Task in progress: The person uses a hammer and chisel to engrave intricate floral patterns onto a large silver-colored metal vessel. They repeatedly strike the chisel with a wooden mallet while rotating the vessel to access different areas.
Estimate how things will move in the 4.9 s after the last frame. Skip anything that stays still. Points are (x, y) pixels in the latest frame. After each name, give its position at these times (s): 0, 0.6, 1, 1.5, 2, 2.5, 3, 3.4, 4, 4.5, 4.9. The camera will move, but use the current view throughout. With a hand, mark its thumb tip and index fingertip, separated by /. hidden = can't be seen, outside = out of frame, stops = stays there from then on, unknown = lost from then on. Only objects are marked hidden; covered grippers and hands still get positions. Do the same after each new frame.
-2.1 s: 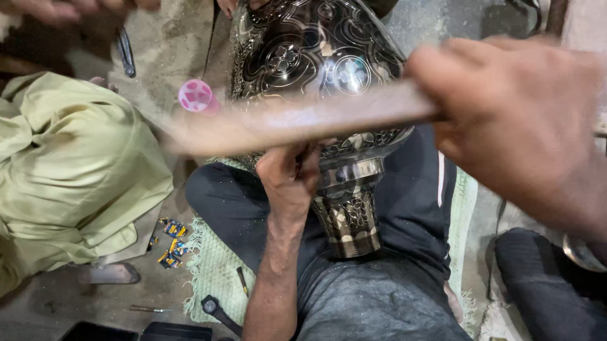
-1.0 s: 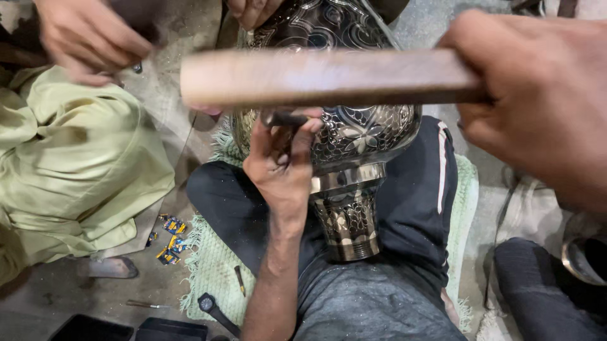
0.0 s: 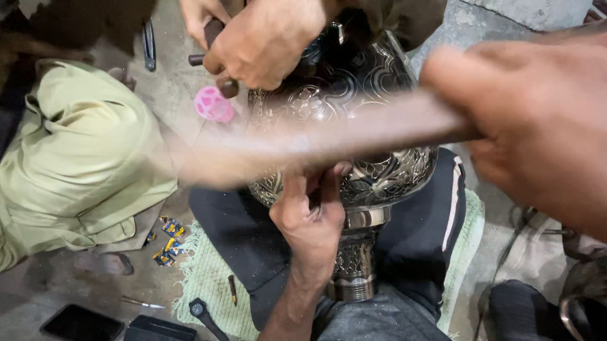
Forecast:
wooden mallet stick: (332, 137) (303, 163) (302, 151) (340, 105) (288, 172) (277, 178) (323, 157) (318, 142) (283, 226) (430, 156) (488, 216)
metal chisel: (315, 189) (315, 197) (316, 195) (323, 163) (320, 204) (319, 202) (315, 195) (314, 177) (224, 204) (179, 218) (238, 171)
left hand: (334, 164)/(327, 158) (331, 173)/(326, 163) (331, 178)/(328, 172) (339, 166)/(336, 157) (333, 179)/(333, 183) (331, 175)/(334, 189) (329, 171)/(330, 177) (329, 172)/(324, 161) (323, 174)/(333, 189) (194, 212)/(181, 208) (251, 191)/(238, 157)
right hand: (453, 133)/(433, 94) (440, 127)/(431, 104) (458, 134)/(448, 116) (459, 94)/(454, 87) (444, 136)/(429, 117) (390, 123)/(390, 110) (434, 118)/(443, 111) (451, 111)/(460, 108) (425, 164)/(428, 150) (494, 188)/(493, 173) (419, 237)/(429, 231)

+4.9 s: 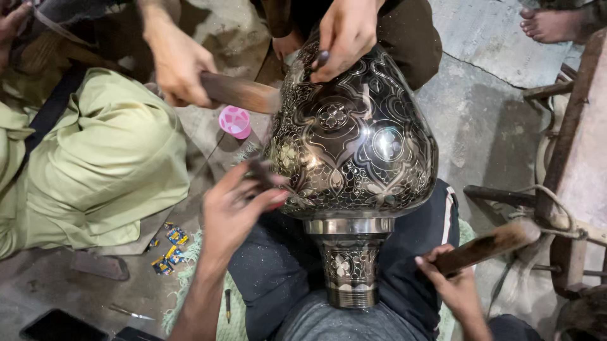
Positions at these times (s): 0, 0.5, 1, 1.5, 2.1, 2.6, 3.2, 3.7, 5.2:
wooden mallet stick: (484, 248) (463, 173) (437, 132) (416, 107) (436, 85) (444, 109) (442, 124) (441, 117) (449, 113)
metal chisel: (263, 177) (350, 140) (368, 141) (368, 138) (366, 141) (366, 144) (364, 136) (366, 136) (371, 145)
left hand: (272, 196)/(265, 166) (349, 162)/(353, 126) (363, 160)/(367, 121) (363, 160)/(363, 127) (359, 161)/(368, 127) (358, 164)/(369, 134) (359, 155)/(364, 120) (364, 160)/(370, 126) (357, 162)/(370, 136)
right hand: (418, 264)/(428, 260) (477, 223)/(483, 203) (494, 159)/(505, 149) (474, 131)/(478, 115) (474, 137)/(475, 130) (489, 138)/(485, 117) (510, 142)/(507, 128) (501, 146)/(499, 128) (491, 135)/(494, 125)

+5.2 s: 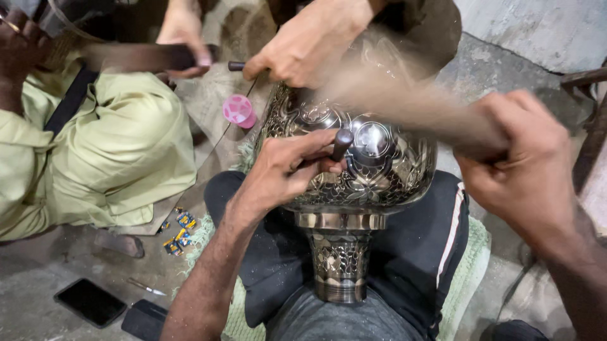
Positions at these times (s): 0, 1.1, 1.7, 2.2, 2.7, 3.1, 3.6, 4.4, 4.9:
wooden mallet stick: (427, 112) (455, 150) (463, 159) (444, 164) (486, 199) (427, 175) (511, 153) (444, 186) (427, 203)
metal chisel: (340, 146) (326, 120) (362, 154) (362, 156) (363, 159) (351, 167) (358, 144) (369, 177) (370, 179)
left hand: (327, 163)/(337, 137) (329, 152)/(332, 115) (325, 166)/(364, 137) (331, 167)/(363, 138) (325, 167)/(363, 148) (329, 168)/(364, 150) (343, 163)/(357, 130) (327, 174)/(372, 165) (328, 174)/(376, 172)
right hand: (473, 138)/(476, 128) (485, 208)/(510, 184) (465, 227)/(483, 208) (460, 223)/(485, 212) (454, 220)/(476, 203) (465, 217)/(479, 200) (464, 205)/(490, 195) (447, 251)/(468, 230) (440, 251)/(464, 236)

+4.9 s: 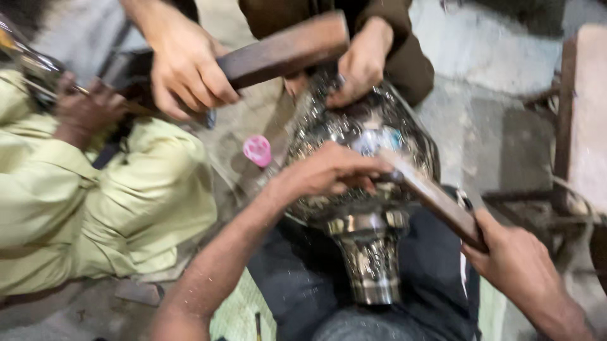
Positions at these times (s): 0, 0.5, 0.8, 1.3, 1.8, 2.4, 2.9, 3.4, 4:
wooden mallet stick: (436, 201) (435, 195) (481, 203) (469, 198) (443, 195) (472, 176) (450, 191) (461, 141) (373, 117)
metal chisel: (384, 175) (385, 178) (388, 182) (388, 181) (382, 178) (384, 162) (318, 124) (328, 143) (333, 149)
left hand: (346, 182)/(388, 168) (358, 186)/(394, 167) (352, 187)/(395, 170) (355, 183)/(390, 169) (347, 177)/(389, 164) (359, 173)/(388, 152) (329, 149)/(325, 120) (329, 157)/(332, 132) (336, 158)/(334, 143)
right hand: (458, 244)/(476, 224) (447, 233)/(467, 216) (448, 236)/(469, 222) (451, 236)/(469, 225) (466, 235)/(485, 215) (468, 230)/(483, 212) (473, 235)/(491, 203) (514, 182)/(510, 163) (442, 113)/(431, 95)

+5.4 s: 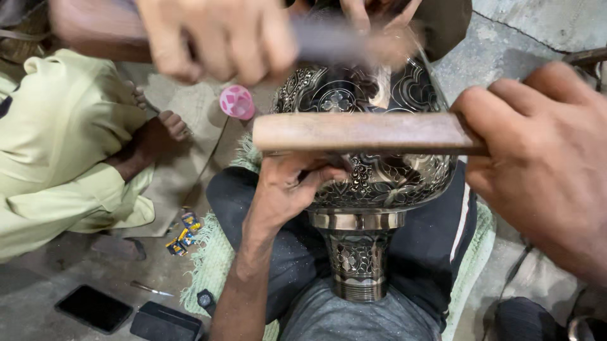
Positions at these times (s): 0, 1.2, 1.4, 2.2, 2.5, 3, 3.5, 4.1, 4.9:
wooden mallet stick: (375, 133) (492, 159) (507, 179) (482, 173) (479, 140) (466, 147) (415, 140) (449, 127) (391, 138)
metal chisel: (336, 163) (314, 130) (340, 122) (357, 137) (357, 140) (359, 145) (346, 138) (342, 140) (334, 146)
left hand: (331, 169)/(341, 153) (314, 157)/(316, 121) (334, 149)/(345, 106) (338, 149)/(363, 122) (336, 152)/(358, 132) (333, 155)/(361, 130) (332, 153)/(354, 133) (322, 153)/(339, 131) (317, 148)/(342, 130)
right hand: (477, 135)/(472, 120) (479, 248)/(503, 207) (483, 272)/(501, 244) (457, 218)/(469, 181) (452, 203)/(467, 151) (433, 187)/(459, 141) (449, 204)/(453, 155) (448, 190)/(472, 172) (443, 173)/(458, 150)

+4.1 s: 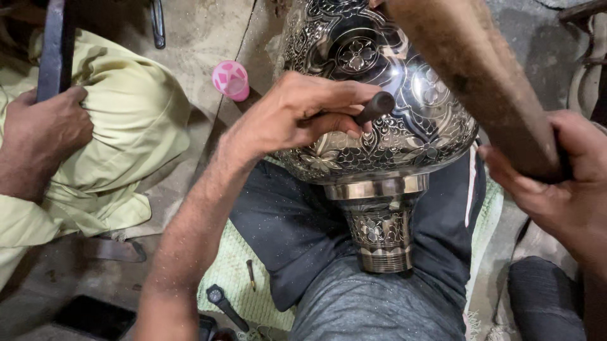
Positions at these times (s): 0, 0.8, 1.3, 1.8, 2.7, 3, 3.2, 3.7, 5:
wooden mallet stick: (488, 85) (425, 102) (519, 80) (494, 56) (441, 84) (497, 68) (483, 68) (395, 97) (409, 79)
metal chisel: (374, 109) (362, 117) (371, 111) (375, 99) (364, 103) (359, 106) (358, 107) hidden (350, 113)
left hand: (349, 126)/(372, 97) (342, 122)/(373, 98) (329, 120)/(370, 100) (353, 119)/(377, 82) (349, 122)/(364, 85) (342, 124)/(357, 95) (335, 124)/(356, 96) (324, 123)/(344, 108) (343, 133)/(353, 98)
right hand: (490, 154)/(517, 131) (489, 135)/(507, 107) (493, 134)/(501, 114) (518, 110)/(531, 86) (473, 130)/(490, 97) (488, 129)/(505, 96) (482, 117)/(500, 102) (481, 119)/(487, 100) (457, 131)/(482, 87)

